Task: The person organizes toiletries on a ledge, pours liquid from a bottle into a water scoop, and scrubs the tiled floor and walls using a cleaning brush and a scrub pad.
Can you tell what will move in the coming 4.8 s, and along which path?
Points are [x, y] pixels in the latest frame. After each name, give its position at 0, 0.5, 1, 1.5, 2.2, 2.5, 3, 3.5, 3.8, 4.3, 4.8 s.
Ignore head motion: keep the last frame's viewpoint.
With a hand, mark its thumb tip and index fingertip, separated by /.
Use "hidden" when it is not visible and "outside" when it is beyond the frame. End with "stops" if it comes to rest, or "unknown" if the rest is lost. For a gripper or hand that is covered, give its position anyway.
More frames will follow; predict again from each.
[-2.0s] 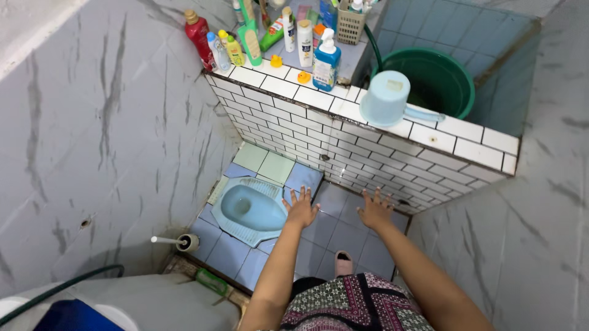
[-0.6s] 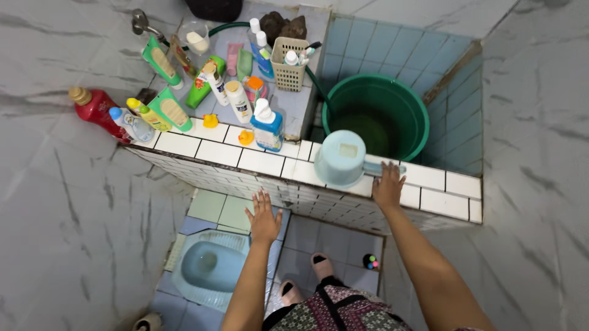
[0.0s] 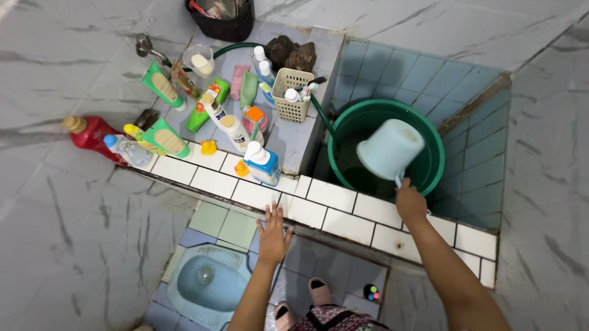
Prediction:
light blue water scoop: [390, 150] [400, 168] [424, 154] [359, 186] [412, 153] [414, 164] [387, 152] [359, 174] [340, 189] [336, 191] [337, 201]
blue pump soap bottle: [262, 166] [262, 166] [262, 166] [262, 166] [262, 166] [262, 166] [262, 166] [262, 166] [262, 166] [262, 166] [277, 160]
left hand: [292, 228]/[279, 206] [281, 225]/[266, 204] [269, 224]/[252, 205] [265, 233]/[247, 211] [262, 242]/[243, 225] [263, 237]/[242, 221] [259, 233]/[236, 219] [240, 250]/[207, 237] [239, 255]/[209, 238] [252, 250]/[224, 230] [276, 210]/[254, 187]
right hand: [398, 189]/[406, 183] [393, 181]/[398, 189] [417, 181]/[421, 180] [365, 229]/[370, 216] [404, 165]/[401, 171] [400, 174]/[406, 187] [390, 169]/[391, 178] [376, 218]/[377, 217] [348, 235]/[351, 236] [339, 225]/[364, 203] [281, 168]/[294, 137]

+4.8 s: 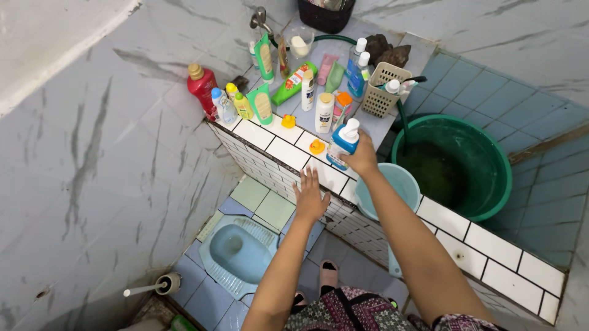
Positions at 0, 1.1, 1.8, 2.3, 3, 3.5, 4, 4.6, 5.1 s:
blue pump soap bottle: [343, 146] [580, 289] outside outside stops
wide white bottle with gold cap: [324, 113] [324, 113] [324, 113] [324, 113] [326, 129] [300, 133] [311, 123] [517, 216] [542, 293]
slim white bottle with gold cap: [307, 91] [307, 91] [307, 91] [307, 91] [307, 91] [313, 93] [322, 95] [585, 266] [560, 322]
left hand: [329, 195]/[313, 169] [508, 277]/[539, 246] [508, 266]/[534, 232] [349, 164]/[336, 132] [338, 137]/[317, 113] [314, 129]/[298, 121] [324, 119]/[305, 106] [543, 235]/[547, 207] [570, 317]/[581, 295]
right hand: [341, 156]/[360, 129] [577, 291]/outside [570, 299]/outside [356, 138]/[364, 118] [328, 127]/[324, 109] [317, 89]/[311, 62] [330, 90]/[336, 76] outside outside

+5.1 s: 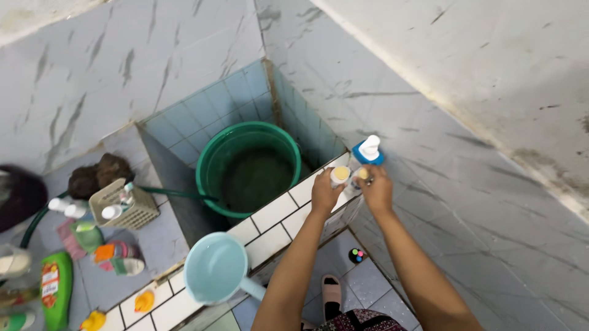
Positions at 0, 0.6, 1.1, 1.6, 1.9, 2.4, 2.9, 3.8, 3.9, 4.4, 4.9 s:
light blue water scoop: [216, 268] [216, 268] [216, 268] [216, 268] [236, 253] [238, 249] [210, 267] stops
wide white bottle with gold cap: [339, 177] [344, 159] [345, 159] [342, 163] stops
slim white bottle with gold cap: [357, 180] [356, 172] [362, 168] [355, 173] stops
green tube with beige label: outside outside outside outside outside outside outside outside outside [94, 283] [243, 209]
small yellow bottle with green cap: outside outside outside outside outside outside outside outside outside outside [133, 249]
left hand: [346, 186]/[334, 170] [349, 169]/[341, 152] [350, 169]/[336, 143] [326, 172]/[307, 147] [217, 257]/[190, 237] outside outside outside outside outside [121, 260]/[118, 245]
right hand: [355, 178]/[365, 168] [356, 174]/[368, 156] [356, 174]/[372, 154] [341, 179]/[355, 165] [265, 245]/[265, 227] [262, 240]/[260, 221] [186, 292]/[167, 271] outside outside [79, 278]/[72, 275] [244, 208]/[245, 201]

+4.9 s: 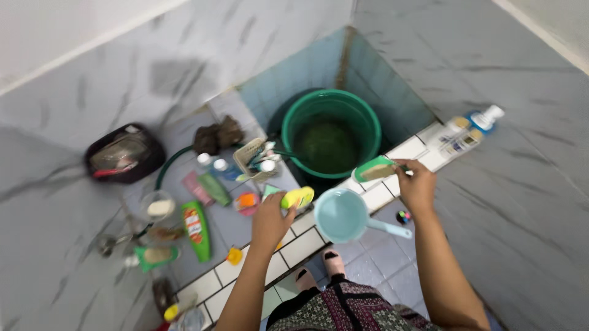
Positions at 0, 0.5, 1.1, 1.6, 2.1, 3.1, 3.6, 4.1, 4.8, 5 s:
green tube with beige label: [375, 170] [428, 166] [442, 154] [455, 150] stops
small yellow bottle with green cap: [297, 198] [390, 162] hidden hidden [431, 152] stops
pink container with orange top: [247, 203] [247, 203] [247, 203] [247, 203] [247, 203] [255, 214] [259, 214] [313, 184] [408, 167] [407, 166]
left hand: [293, 206]/[286, 193] [383, 166]/[381, 154] [419, 156]/[422, 151] [415, 160]/[422, 145] [407, 167]/[410, 143] [247, 297]/[213, 288] [253, 291]/[225, 277] [296, 222]/[279, 198] [388, 187]/[391, 159] [385, 187]/[387, 160]
right hand: [395, 166]/[396, 160] [444, 162]/[446, 158] [453, 156]/[459, 147] [447, 174]/[476, 166] [427, 178]/[448, 164] [259, 226]/[240, 200] [263, 224]/[250, 206] [309, 194]/[314, 166] [397, 175]/[417, 152] [396, 176]/[416, 152]

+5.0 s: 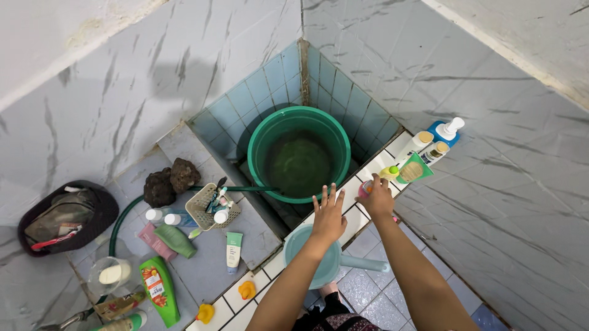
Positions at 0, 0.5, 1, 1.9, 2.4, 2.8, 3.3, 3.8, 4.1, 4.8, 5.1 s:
pink container with orange top: [367, 189] [383, 188] stops
small mint and white tube: [234, 251] [234, 251] [240, 252] [413, 202] [401, 192] [399, 190] hidden hidden hidden hidden hidden
blue mouthwash bottle with white cap: [181, 220] [181, 220] [181, 220] [181, 220] [181, 220] [181, 220] [181, 220] [185, 227] [200, 217] [197, 242] [243, 254]
blue mouthwash bottle with white cap: [161, 216] [161, 216] [161, 216] [161, 216] [161, 216] [161, 216] [161, 216] [161, 216] [175, 215] [171, 248] [220, 248]
left hand: [343, 219]/[342, 190] [284, 242]/[271, 216] [231, 310]/[206, 296] [343, 230]/[341, 201] [363, 224]/[362, 196] [351, 223]/[347, 195] [261, 265]/[242, 242] [210, 313]/[177, 304] [202, 325]/[170, 319] [194, 285]/[157, 278] [229, 247]/[211, 229]
right hand: [356, 201]/[374, 175] [301, 212]/[300, 203] [249, 250]/[247, 225] [420, 201]/[426, 198] [406, 194]/[407, 189] [407, 201]/[420, 186] [272, 234]/[265, 231] [179, 242]/[158, 227] [186, 214]/[163, 204] [177, 240]/[166, 235] [221, 250]/[207, 234]

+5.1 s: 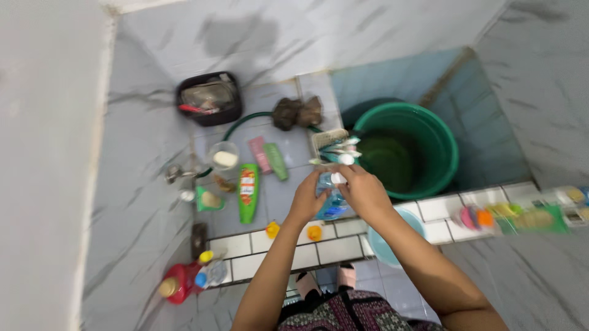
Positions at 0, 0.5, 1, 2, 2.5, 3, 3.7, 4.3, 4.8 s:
blue mouthwash bottle with white cap: [337, 202] [499, 233] [449, 237] [450, 234] [462, 234] stops
blue mouthwash bottle with white cap: [326, 186] [458, 195] [442, 217] [443, 224] [455, 218] stops
yellow rubber duck: [272, 230] [272, 230] [272, 230] [272, 230] [272, 230] [272, 230] [272, 230] [272, 230] [286, 239]
left hand: [329, 190]/[323, 168] [466, 208]/[460, 188] [444, 229]/[445, 211] [439, 227]/[453, 205] [418, 224]/[423, 192] [265, 250]/[245, 232] [256, 276]/[237, 259] [263, 289]/[247, 274] [273, 276]/[260, 258]
right hand: [338, 187]/[335, 167] [531, 237]/[549, 237] [464, 239]/[475, 236] [457, 239]/[476, 231] [450, 229]/[466, 214] [343, 189]/[345, 185] [326, 176]/[340, 170] [296, 238]/[279, 223] [296, 244]/[286, 237]

